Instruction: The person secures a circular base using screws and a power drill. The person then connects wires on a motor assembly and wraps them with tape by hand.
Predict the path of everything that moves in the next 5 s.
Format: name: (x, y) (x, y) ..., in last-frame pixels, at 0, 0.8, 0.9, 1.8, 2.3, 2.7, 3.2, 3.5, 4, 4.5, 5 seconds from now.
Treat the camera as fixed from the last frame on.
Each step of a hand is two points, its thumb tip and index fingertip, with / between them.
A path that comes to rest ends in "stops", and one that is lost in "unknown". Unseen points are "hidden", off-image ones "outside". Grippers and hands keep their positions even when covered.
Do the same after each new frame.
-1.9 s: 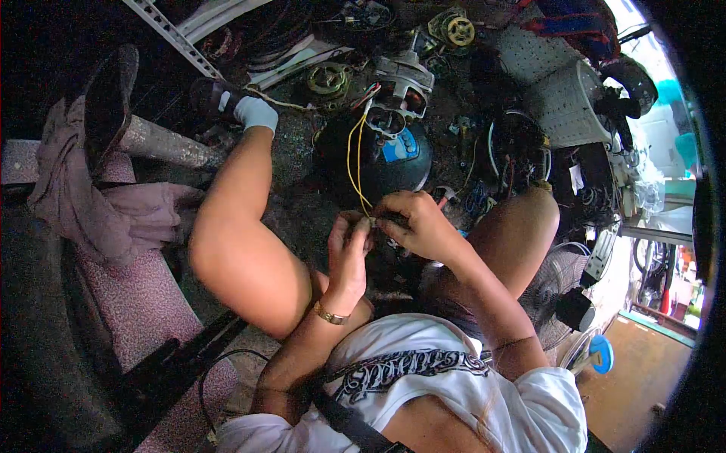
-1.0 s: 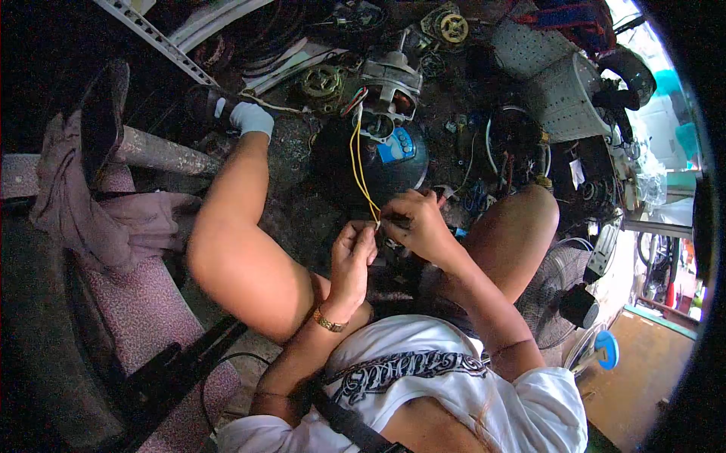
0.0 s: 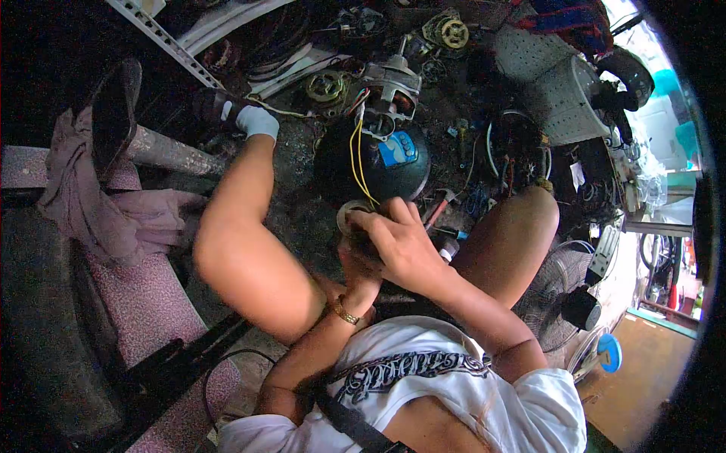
roll of white tape: (354, 217) (411, 231) (409, 235) (394, 224) (374, 215) (366, 218) (404, 229) (396, 205) (355, 217) (390, 231) (370, 206)
left hand: (381, 237)/(371, 222) (388, 222)/(388, 224) (386, 223)/(387, 226) (370, 223)/(373, 227) (378, 231)/(380, 229) (380, 237)/(368, 217) (383, 232)/(384, 224) (384, 232)/(384, 230) (376, 231)/(378, 234) (371, 233)/(369, 223) (379, 231)/(373, 224)
right hand: (371, 250)/(361, 219) (403, 246)/(409, 224) (400, 241)/(406, 219) (381, 228)/(380, 216) (389, 224)/(396, 199) (379, 252)/(370, 224) (404, 250)/(417, 226) (395, 227)/(399, 211) (389, 225)/(389, 203) (403, 251)/(398, 219) (394, 215)/(387, 194)

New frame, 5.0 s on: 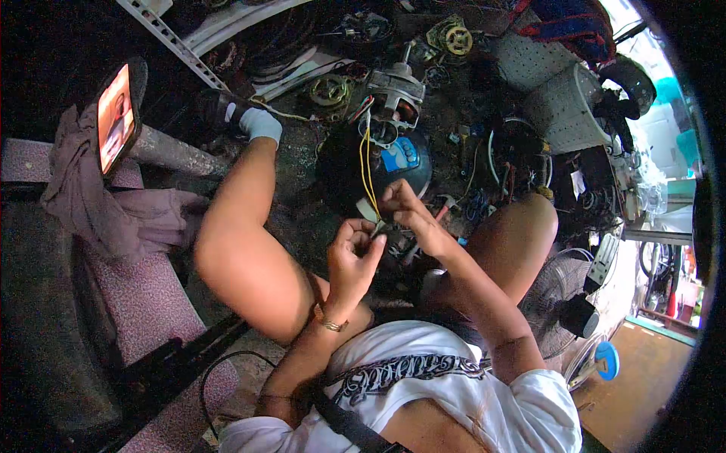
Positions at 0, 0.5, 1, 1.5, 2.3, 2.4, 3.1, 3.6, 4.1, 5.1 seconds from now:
roll of white tape: (371, 211) (355, 205) (338, 199) (380, 229) (312, 206) (312, 201) (344, 218) (307, 200) (374, 237) (337, 243)
yellow motor wires with capacitor: (366, 176) (355, 162) (356, 136) (361, 174) (359, 131) (359, 132) (356, 173) (348, 135) (365, 177) (344, 173)
left hand: (380, 236)/(374, 229) (375, 228)/(354, 213) (363, 231)/(351, 230) (364, 235)/(363, 231) (348, 227)/(333, 222) (350, 234)/(334, 226) (352, 232)/(344, 228) (349, 235)/(334, 221) (360, 233)/(359, 223) (338, 233)/(330, 219)
right hand: (395, 220)/(388, 200) (356, 218)/(354, 200) (347, 211)/(337, 175) (404, 249)/(395, 219) (321, 218)/(304, 173) (324, 215)/(310, 165) (391, 237)/(375, 215) (316, 208)/(309, 164) (403, 258)/(396, 228) (360, 263)/(362, 212)

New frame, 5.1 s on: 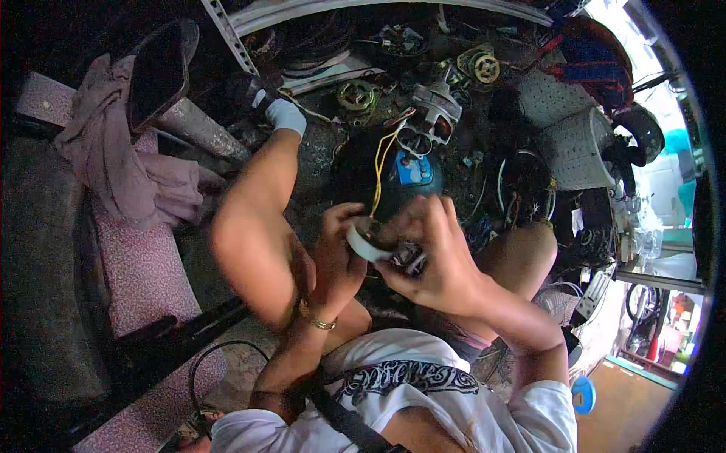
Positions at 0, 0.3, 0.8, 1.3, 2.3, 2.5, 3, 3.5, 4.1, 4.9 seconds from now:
roll of white tape: (370, 239) (391, 231) (394, 234) (398, 239) (396, 223) (386, 222) (355, 186) (396, 228) (400, 230) (407, 234)
yellow motor wires with capacitor: (379, 176) (395, 178) (398, 132) (389, 175) (382, 171) (389, 174) (390, 135) (397, 175) (395, 142) (397, 180)
left hand: (363, 231)/(359, 217) (382, 232)/(380, 228) (374, 231)/(362, 221) (375, 231)/(371, 220) (367, 219)/(363, 212) (377, 225)/(373, 218) (372, 224)/(365, 219) (379, 224)/(382, 219) (386, 225)/(377, 215) (384, 223)/(392, 213)
right hand: (387, 261)/(401, 213) (417, 255)/(416, 224) (350, 201)/(349, 158) (420, 262)/(425, 220) (415, 244)/(423, 193) (417, 243)/(415, 214) (358, 191)/(359, 144) (426, 241)/(419, 208) (367, 198)/(370, 163) (411, 252)/(419, 237)

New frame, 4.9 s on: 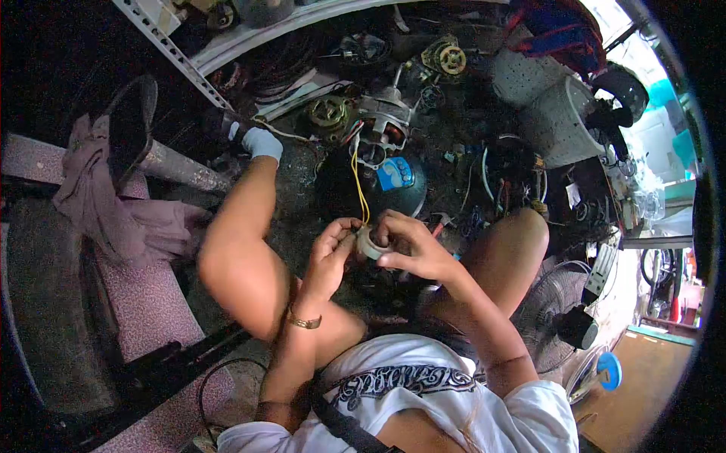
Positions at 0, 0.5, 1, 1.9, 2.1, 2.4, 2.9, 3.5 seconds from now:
yellow motor wires with capacitor: (360, 190) (340, 166) (338, 169) (332, 179) (331, 181) (336, 180) (343, 186) (319, 174)
left hand: (353, 234)/(360, 224) (365, 195)/(359, 206) (367, 187)/(357, 204) (350, 233)/(343, 209) (346, 231)/(335, 213) (344, 231)/(341, 225) (350, 231)/(356, 232) (332, 226)/(334, 221)
right hand: (381, 259)/(388, 243) (357, 243)/(377, 209) (367, 238)/(363, 214) (346, 230)/(351, 221) (346, 225)/(352, 222) (352, 225)/(357, 221) (353, 225)/(351, 224) (402, 192)/(402, 192)

